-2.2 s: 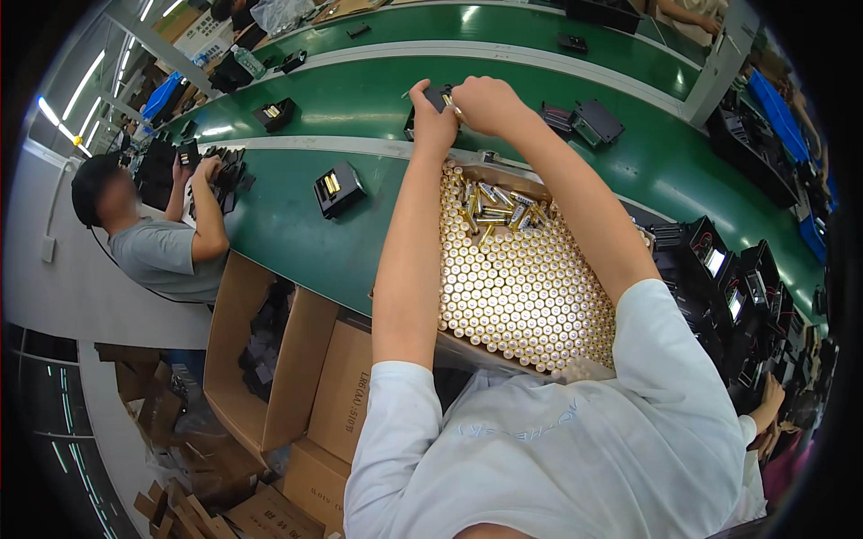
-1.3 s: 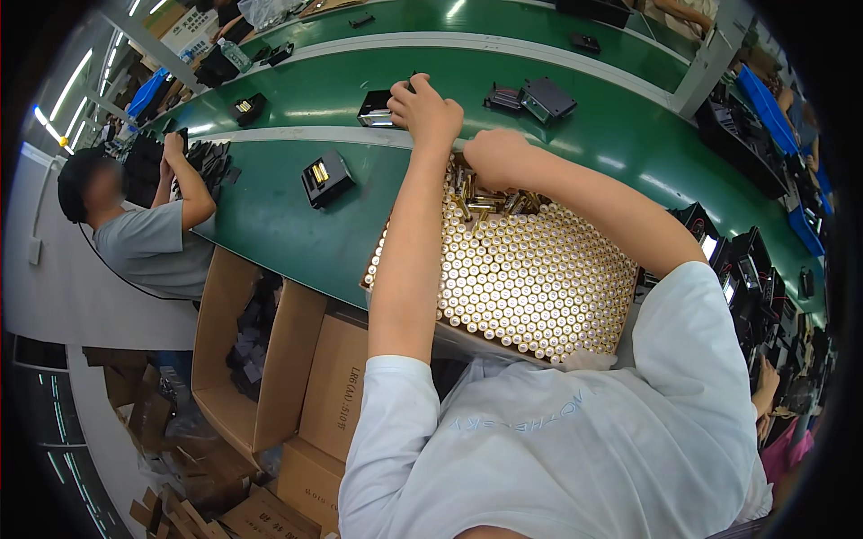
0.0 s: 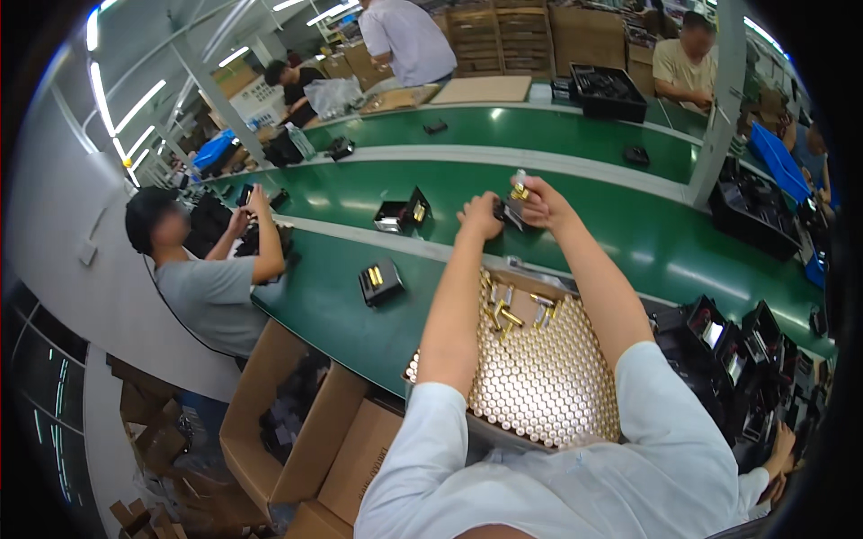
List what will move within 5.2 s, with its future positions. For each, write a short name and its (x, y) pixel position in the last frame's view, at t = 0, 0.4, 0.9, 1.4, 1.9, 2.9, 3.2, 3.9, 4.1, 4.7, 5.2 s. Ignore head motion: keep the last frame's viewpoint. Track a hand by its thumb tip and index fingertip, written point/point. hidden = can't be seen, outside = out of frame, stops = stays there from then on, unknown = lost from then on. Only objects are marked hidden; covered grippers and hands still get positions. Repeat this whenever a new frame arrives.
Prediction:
black plastic device with battery lid: (512, 213) (511, 195) (549, 229) (523, 210) (512, 213) (513, 197) (506, 194) (501, 197) (493, 196) (472, 194) (496, 191)
handful of gold AA batteries: (519, 189) (544, 169) (602, 156) (564, 156) (529, 189) (530, 183) (517, 181) (508, 186) (498, 187) (475, 186) (509, 188)
left hand: (498, 224)/(493, 205) (492, 196)/(498, 175) (536, 214)/(539, 196) (517, 200)/(513, 190) (499, 192)/(499, 182) (515, 197)/(500, 175) (508, 200)/(490, 173) (497, 193)/(481, 177) (484, 189)/(468, 180) (474, 192)/(446, 183) (493, 199)/(478, 175)
right hand: (523, 181)/(515, 185) (547, 167)/(539, 165) (598, 162)/(596, 163) (542, 168)/(540, 162) (524, 202)/(514, 196) (519, 200)/(535, 206) (519, 184)/(523, 192) (510, 186)/(503, 171) (501, 194)/(498, 181) (502, 235)/(501, 224) (509, 190)/(511, 176)

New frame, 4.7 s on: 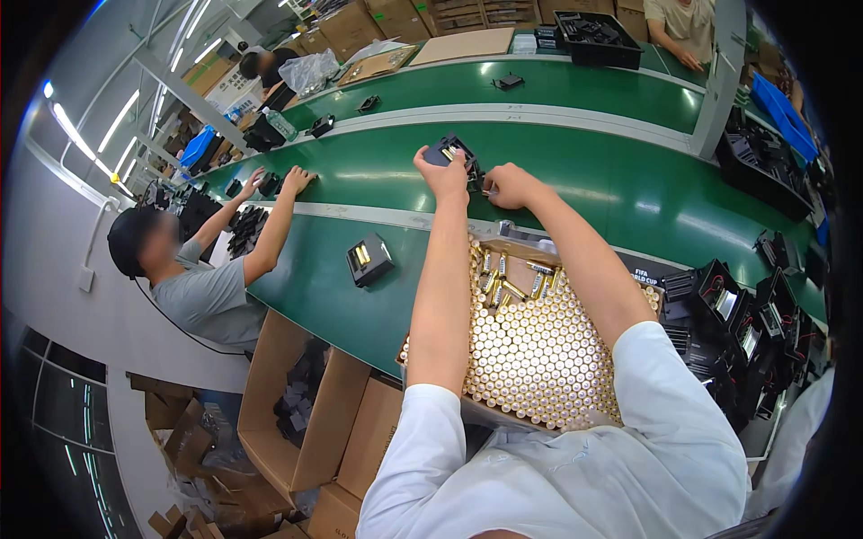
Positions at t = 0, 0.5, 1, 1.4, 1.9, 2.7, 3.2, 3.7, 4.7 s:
black plastic device with battery lid: (454, 159) (480, 153) (477, 153) (468, 162) (452, 180) (413, 181) (379, 175) stops
handful of gold AA batteries: (450, 154) (490, 151) (475, 150) (477, 157) (458, 184) (418, 176) (394, 172) stops
handful of gold AA batteries: hidden hidden hidden hidden hidden hidden (490, 243) (491, 283) (387, 190)
left hand: (459, 154)/(429, 147) (481, 160)/(462, 136) (488, 157)/(470, 135) (478, 160)/(464, 139) (449, 156)/(440, 146) (447, 158)/(445, 149) (456, 157)/(458, 152) (453, 159)/(457, 154) (514, 169)/(519, 159)
right hand: (496, 197)/(493, 185) (498, 149)/(498, 133) (492, 151)/(492, 159) (504, 158)/(501, 156) (504, 216)/(508, 215) (509, 292)/(507, 278) (504, 254)/(517, 252) (509, 295)/(533, 294) (370, 178)/(376, 204)

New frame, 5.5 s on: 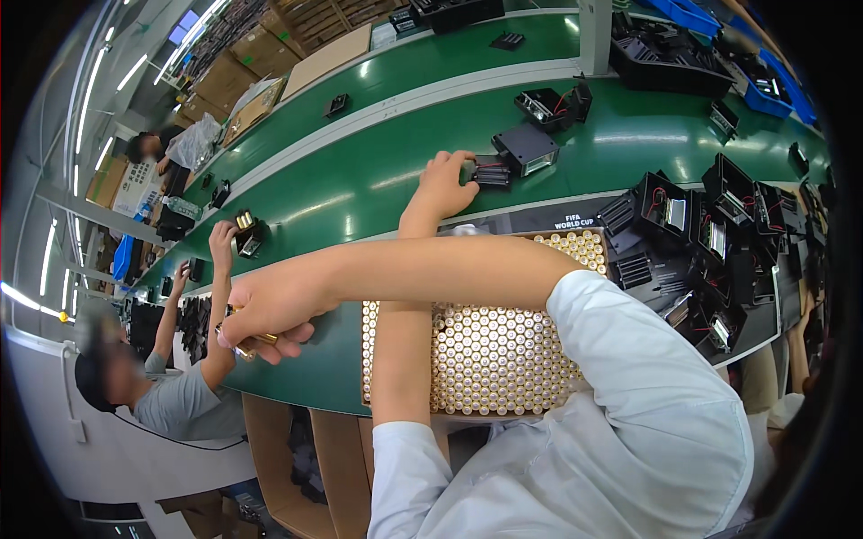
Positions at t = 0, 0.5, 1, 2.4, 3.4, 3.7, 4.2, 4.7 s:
black plastic device with battery lid: (516, 154) (462, 160) (365, 200) (294, 222) (301, 250) (300, 242) stops
black plastic device with battery lid: (553, 105) (553, 105) (553, 105) (553, 105) (553, 105) (553, 105) (358, 161) (345, 182)
handful of gold AA batteries: (251, 338) (235, 195) (231, 183) (252, 226) (301, 233) (257, 264) (194, 317) (194, 317)
handful of gold AA batteries: hidden hidden hidden hidden hidden (415, 291) (395, 239) (374, 179)
left hand: (474, 189)/(475, 162) (444, 175)/(442, 164) (390, 159)/(394, 148) (351, 156)/(346, 153) (331, 194)/(310, 179) (329, 188)/(310, 178) (403, 142)/(386, 138) (359, 158)/(358, 148)
right hand: (237, 345)/(271, 362) (221, 248)/(238, 248) (369, 120)/(383, 115) (354, 145)/(362, 147) (385, 236)/(388, 225) (435, 288)/(426, 276) (444, 299)/(432, 290) (391, 190)/(388, 181)

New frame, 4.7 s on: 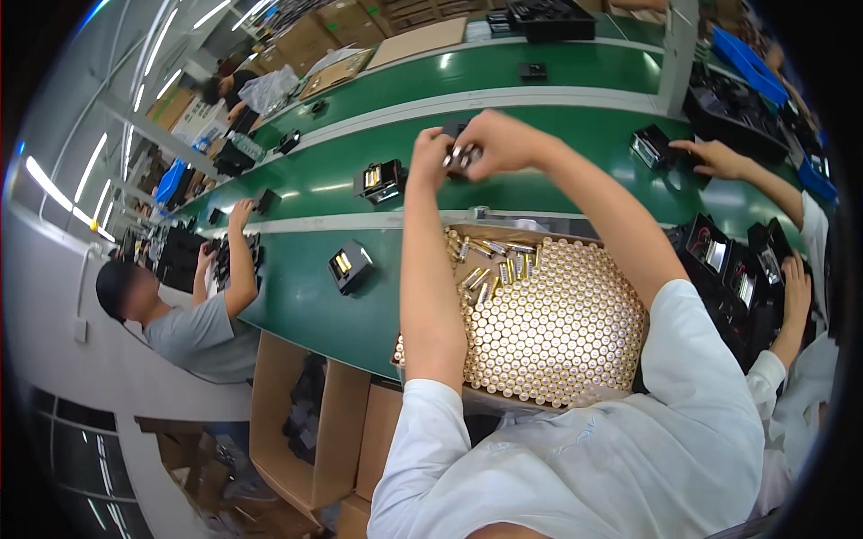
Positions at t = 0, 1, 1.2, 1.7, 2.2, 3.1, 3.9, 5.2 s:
black plastic device with battery lid: (454, 146) (455, 180) (453, 182) (454, 188) (435, 189) (432, 171) (428, 170) (417, 182)
handful of gold AA batteries: (461, 158) hidden hidden hidden (435, 175) (439, 157) (444, 163) hidden
left hand: (445, 138)/(445, 129) (463, 135)/(474, 134) (462, 136)/(476, 139) (471, 133)/(481, 138) (466, 131)/(469, 131) (468, 151)/(445, 137) (445, 143)/(425, 148) (460, 153)/(448, 143)
right hand: (475, 172)/(473, 163) (484, 141)/(486, 136) (489, 147)/(490, 142) (488, 139)/(490, 132) (471, 148)/(500, 146) (471, 128)/(458, 117) (482, 140)/(475, 142) (481, 168)/(482, 165)

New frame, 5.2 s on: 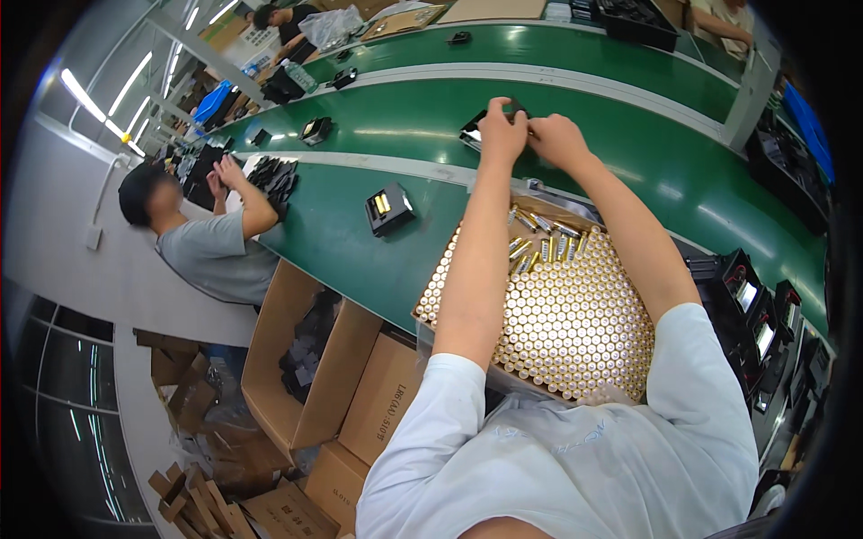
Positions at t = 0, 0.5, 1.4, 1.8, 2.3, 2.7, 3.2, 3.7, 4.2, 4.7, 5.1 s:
black plastic device with battery lid: (492, 127) (464, 115) stops
black plastic device with battery lid: (390, 209) (390, 209) (432, 191) (481, 154) (520, 142) (503, 136) (493, 139) (425, 137) stops
gold AA battery: hidden (533, 131) (504, 123) (493, 132) hidden hidden hidden hidden hidden hidden hidden
left hand: (519, 118)/(509, 106) (473, 87)/(474, 79) (440, 181)/(409, 184) (483, 175)/(480, 126) (522, 161)/(513, 114) (510, 152)/(505, 123) (492, 137)/(489, 123) (488, 132)/(493, 128) stops
right hand: (537, 139)/(539, 136) (532, 135)/(526, 121) (510, 131)/(510, 125) (499, 137)/(497, 133) (521, 126)/(521, 124) (509, 139)/(515, 143) (515, 136)/(512, 140) (520, 146)/(517, 144) (530, 218)/(541, 223) (522, 229)/(533, 235) (515, 232)/(520, 218)

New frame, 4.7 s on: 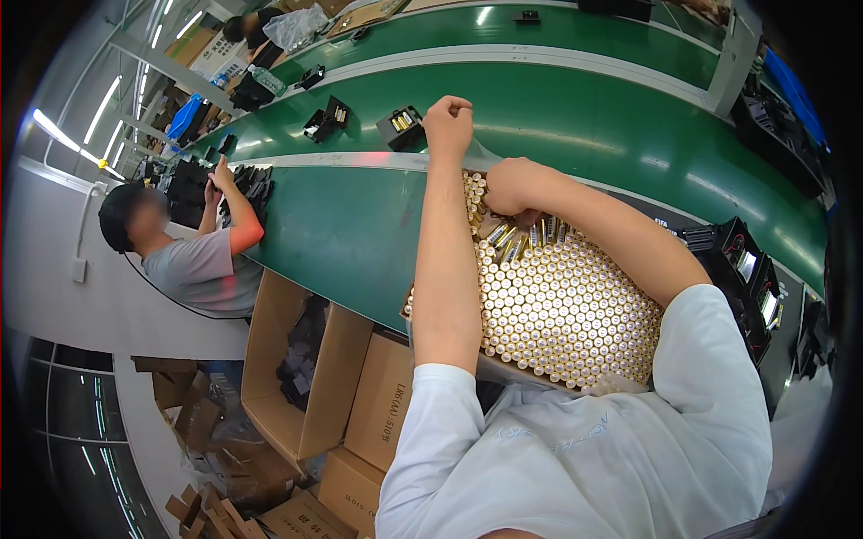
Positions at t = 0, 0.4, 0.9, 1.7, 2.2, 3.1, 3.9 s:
handful of gold AA batteries: hidden hidden (497, 198) (481, 126) stops
left hand: (462, 114)/(467, 110) (464, 112)/(469, 110) (466, 114)/(472, 111) (470, 122)/(477, 110) (466, 124)/(476, 115) (469, 120)/(473, 118) (478, 126)/(476, 126)
right hand: (507, 213)/(519, 219) (500, 217)/(504, 202) (515, 216)/(533, 210) (478, 113)/(477, 127) (478, 118)/(487, 139) (481, 124)/(488, 127) (483, 133)/(487, 132)

